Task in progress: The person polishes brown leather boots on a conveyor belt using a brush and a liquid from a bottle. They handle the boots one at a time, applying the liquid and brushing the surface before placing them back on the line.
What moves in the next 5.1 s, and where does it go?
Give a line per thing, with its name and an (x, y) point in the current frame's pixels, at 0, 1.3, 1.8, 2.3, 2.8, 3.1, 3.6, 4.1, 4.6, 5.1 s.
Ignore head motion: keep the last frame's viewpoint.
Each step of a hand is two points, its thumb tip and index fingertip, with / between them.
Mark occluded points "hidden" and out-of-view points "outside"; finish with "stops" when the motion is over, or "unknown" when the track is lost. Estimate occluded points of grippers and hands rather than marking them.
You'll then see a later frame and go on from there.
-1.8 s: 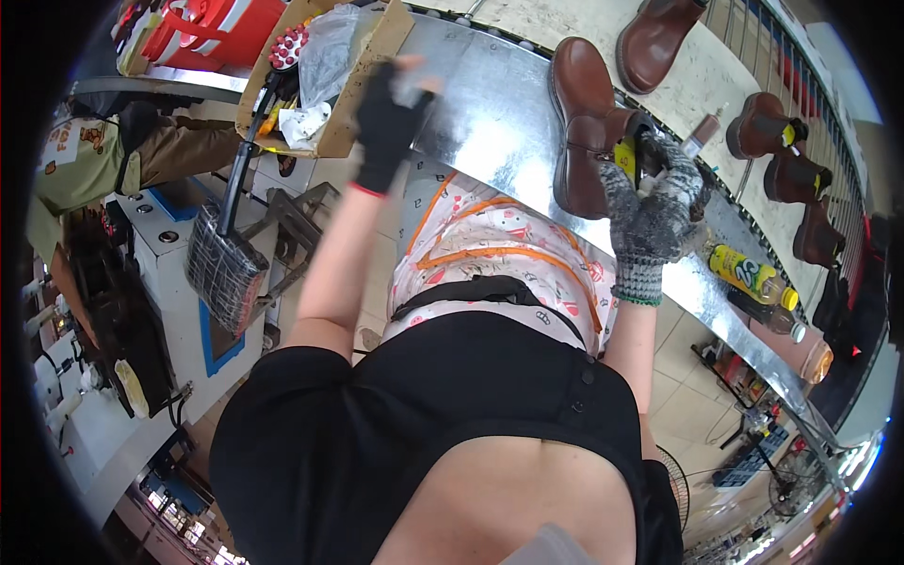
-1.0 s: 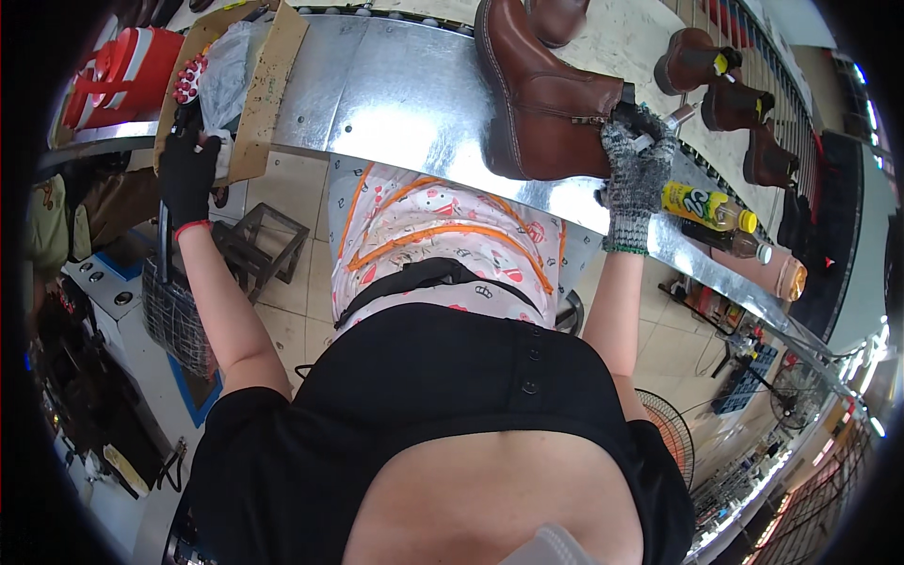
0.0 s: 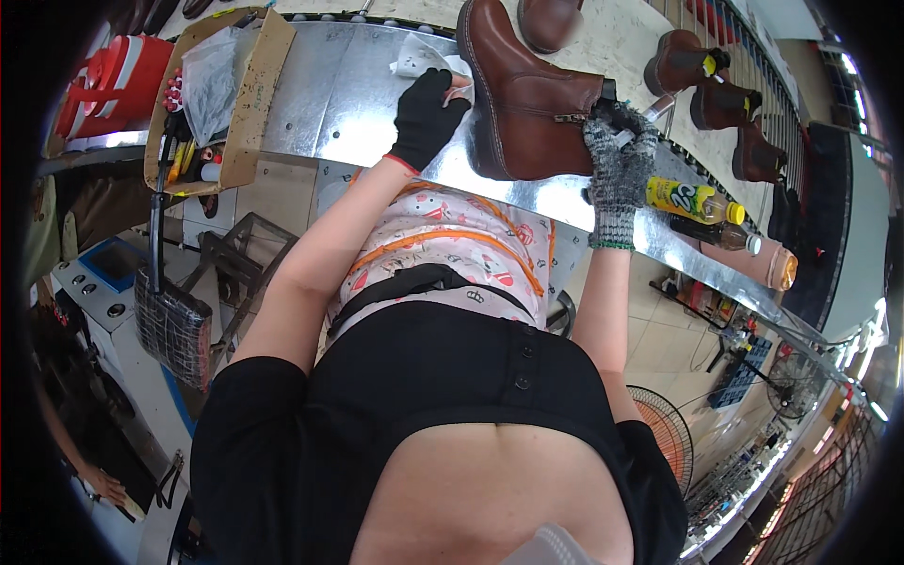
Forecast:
brown leather boot with yellow tag: (528, 106) (526, 107) (525, 107) (522, 107) (524, 108) (524, 109) (527, 107) (541, 109) (545, 109) (505, 99)
white wiping cloth: (428, 62) (372, 44) (413, 107) (401, 108) (464, 99) (471, 103) (478, 106) (222, 95) (222, 140) (218, 151)
small polish brush: (651, 114) (645, 113) (642, 112) (641, 107) (642, 110) (642, 110) (644, 112) (652, 120) (654, 123) (632, 114)
left hand: (464, 99)/(465, 88) (329, 40)/(324, 29) (382, 70)/(372, 73) (389, 69)/(374, 76) (473, 94)/(470, 88) (471, 100)/(478, 90) (473, 107)/(489, 96) (195, 89)/(182, 78) (219, 146)/(220, 132) (512, 185)/(512, 92)
right hand: (590, 126)/(617, 110) (585, 125)/(613, 110) (585, 128)/(615, 111) (581, 124)/(610, 108) (585, 124)/(611, 109) (586, 125)/(611, 109) (593, 123)/(614, 113) (609, 126)/(626, 115) stops

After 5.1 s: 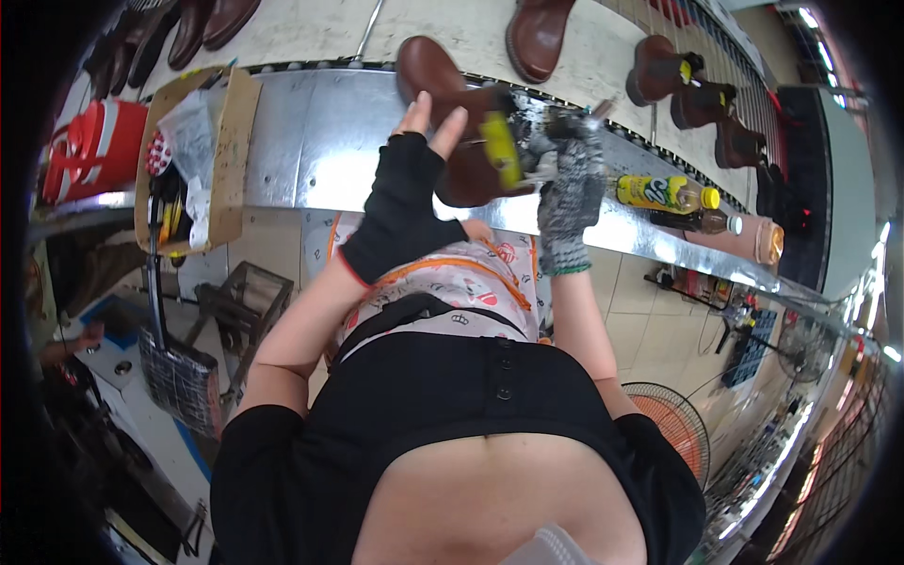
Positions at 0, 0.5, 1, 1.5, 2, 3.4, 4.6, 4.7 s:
brown leather boot with yellow tag: (466, 127) (426, 137) (368, 135) outside outside stops
brown leather boot with yellow tag: (538, 35) (538, 35) (538, 35) (538, 35) (540, 33) (364, 133) (412, 126) (411, 127)
small polish brush: (590, 121) (553, 235) (547, 180) (531, 179) (524, 187) (543, 212) (550, 141) (550, 142)
left hand: (481, 212)/(468, 123) (432, 203)/(369, 143) (325, 177)/(291, 126) outside (597, 16)/outside (359, 85)/(359, 64) (351, 7)/(397, 108) (349, 7)/(396, 107)
right hand: (567, 141)/(562, 123) (533, 243)/(559, 225) (525, 184)/(542, 178) (515, 183)/(537, 173) (506, 193)/(525, 174) (524, 220)/(550, 203) (554, 215)/(548, 173) (554, 216)/(547, 173)

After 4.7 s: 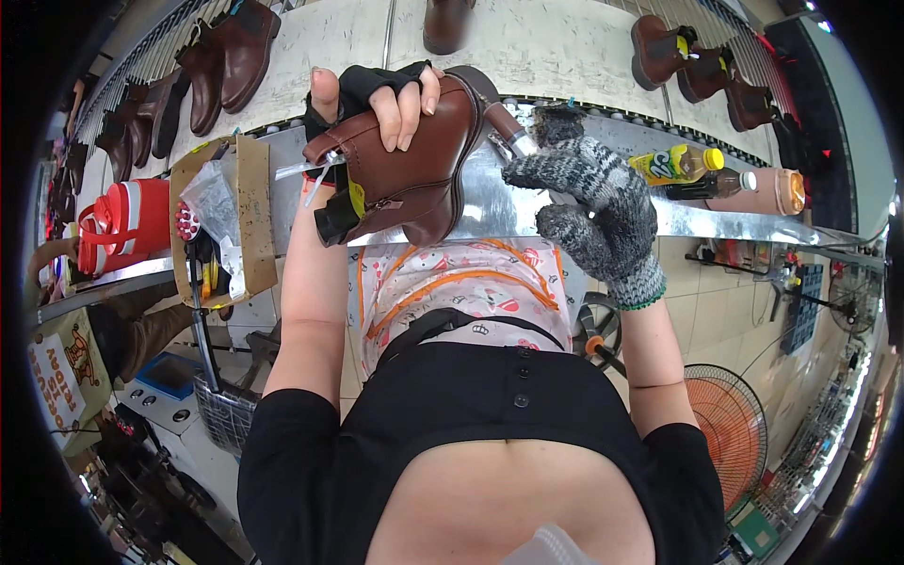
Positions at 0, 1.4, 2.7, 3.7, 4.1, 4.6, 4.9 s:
brown leather boot with yellow tag: (410, 158) (353, 142) (351, 144) (385, 130) (380, 140) (402, 172) (415, 186)
small polish brush: (523, 144) (424, 150) (451, 182) (500, 187) (511, 177) (513, 167) (508, 170)
left hand: (312, 76)/(378, 148) (258, 81)/(312, 97) (241, 97)/(308, 89) (295, 68)/(297, 71) (307, 86)/(273, 92) (352, 172)/(294, 167) (382, 213)/(335, 175)
right hand: (544, 213)/(527, 174) (449, 173)/(431, 170) (477, 187)/(462, 195) (531, 172)/(503, 181) (516, 181)/(518, 170) (515, 179)/(524, 161) (521, 177)/(514, 167)

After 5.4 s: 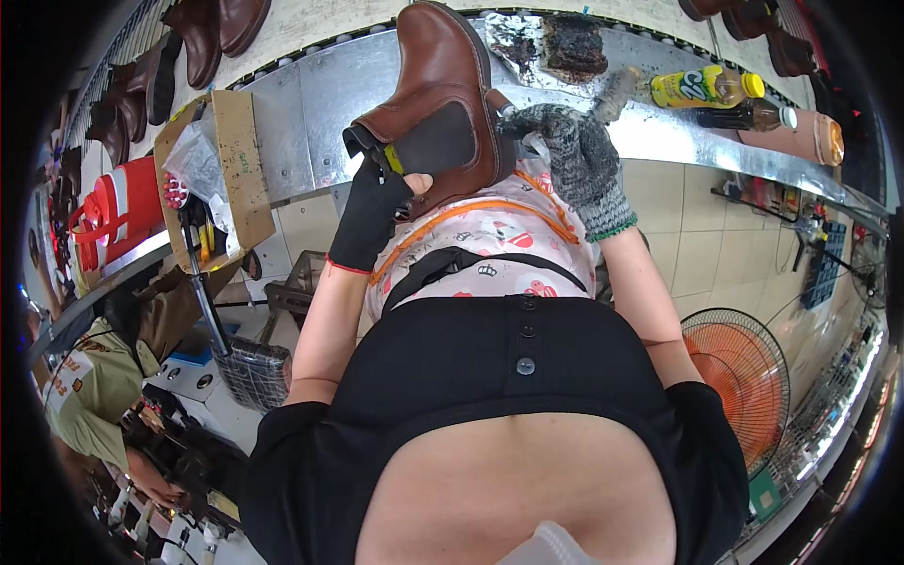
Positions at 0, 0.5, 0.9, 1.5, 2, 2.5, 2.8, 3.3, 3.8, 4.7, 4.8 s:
brown leather boot with yellow tag: (438, 120) (443, 115) (451, 97) (429, 75) outside outside outside stops
small polish brush: (513, 114) (535, 149) (568, 165) (639, 156) (580, 117) (569, 110) (569, 122) (584, 109) (589, 112) (590, 103) (588, 102)
left hand: (421, 178)/(411, 144) (435, 167)/(420, 136) (429, 134)/(434, 121) (367, 100)/(421, 91) (345, 14)/(362, 13) outside (537, 117)/(560, 59) (494, 497)/(601, 493) (504, 509)/(602, 507) (563, 510)/(661, 490) (564, 509)/(664, 487)
right hand: (539, 133)/(512, 120) (562, 173)/(545, 163) (596, 210)/(570, 196) (686, 155)/(647, 130) (557, 123)/(573, 110) (548, 117)/(561, 105) (546, 118)/(563, 98) (561, 116)/(575, 103) (567, 115)/(578, 106) (567, 106)/(578, 99) (567, 105)/(582, 97)

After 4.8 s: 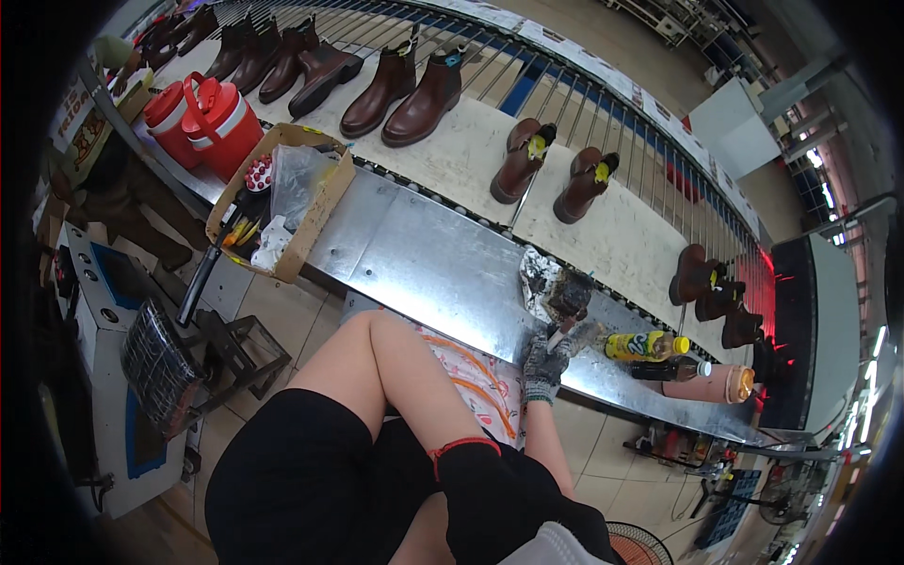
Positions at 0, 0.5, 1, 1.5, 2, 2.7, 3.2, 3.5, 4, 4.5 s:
brown leather boot with blue tag: (425, 100) (425, 100) (425, 100) (425, 100) (425, 100) (425, 100) (425, 100) (425, 100) (425, 100) (454, 108)
small polish brush: (557, 336) (555, 342) (556, 345) (555, 344) (557, 343) (552, 339) (539, 336) (531, 334) (506, 295) (495, 303)
left hand: (515, 538)/(591, 521) (529, 497)/(600, 479) (528, 463)/(598, 449) (529, 447)/(598, 433) (533, 428)/(603, 417) (513, 407)/(592, 404) (291, 313)/(435, 364) (482, 184)/(489, 146) (434, 162)/(420, 149) (459, 115)/(434, 100)
right hand: (542, 333)/(553, 332) (538, 338)/(551, 337) (539, 338)/(554, 337) (538, 340)/(545, 339) (541, 338)/(550, 336) (534, 339)/(541, 332) (533, 341)/(542, 338) (512, 329)/(527, 321) (488, 299)/(509, 273) (484, 300)/(491, 289)

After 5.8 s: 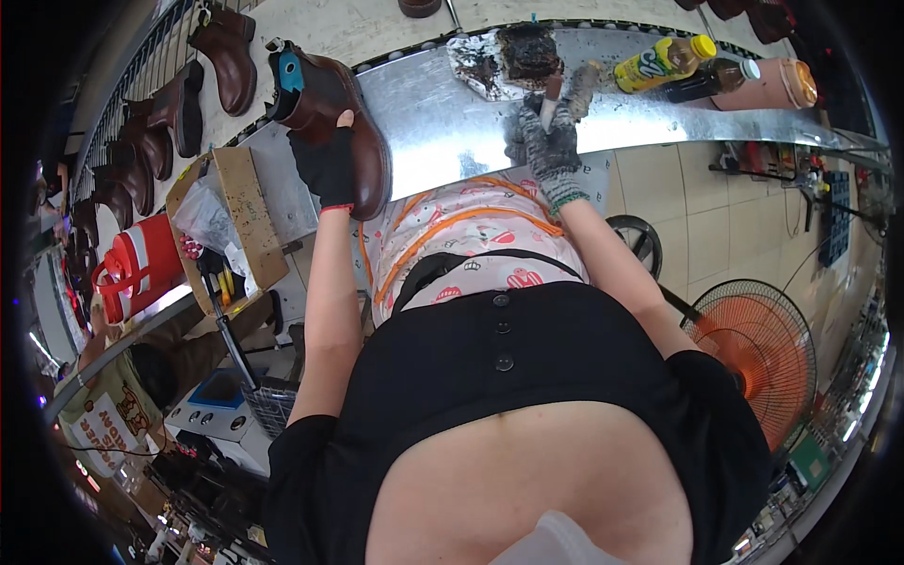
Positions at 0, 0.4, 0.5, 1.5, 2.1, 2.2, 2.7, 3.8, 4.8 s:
brown leather boot with blue tag: (335, 124) (335, 123) (335, 125) (310, 115) (310, 106) (312, 104) (312, 105) (304, 96) (324, 102)
small polish brush: (548, 107) (541, 122) (539, 122) (553, 113) (468, 60) (463, 60) (445, 59) (374, 79) (429, 116)
left hand: (353, 112)/(306, 114) (351, 115)/(301, 111) (345, 117)/(301, 113) (167, 147)/(269, 110) (191, 200)/(316, 144) (191, 199)/(314, 142) (190, 197)/(315, 142) (191, 97)/(247, 73) (201, 84)/(237, 63)
right hand: (522, 107)/(521, 108) (519, 134)/(518, 133) (520, 139)/(517, 134) (552, 135)/(559, 111) (521, 122)/(496, 88) (516, 126)/(491, 87) (502, 120)/(471, 81) (396, 88)/(384, 91) (448, 102)/(438, 126)

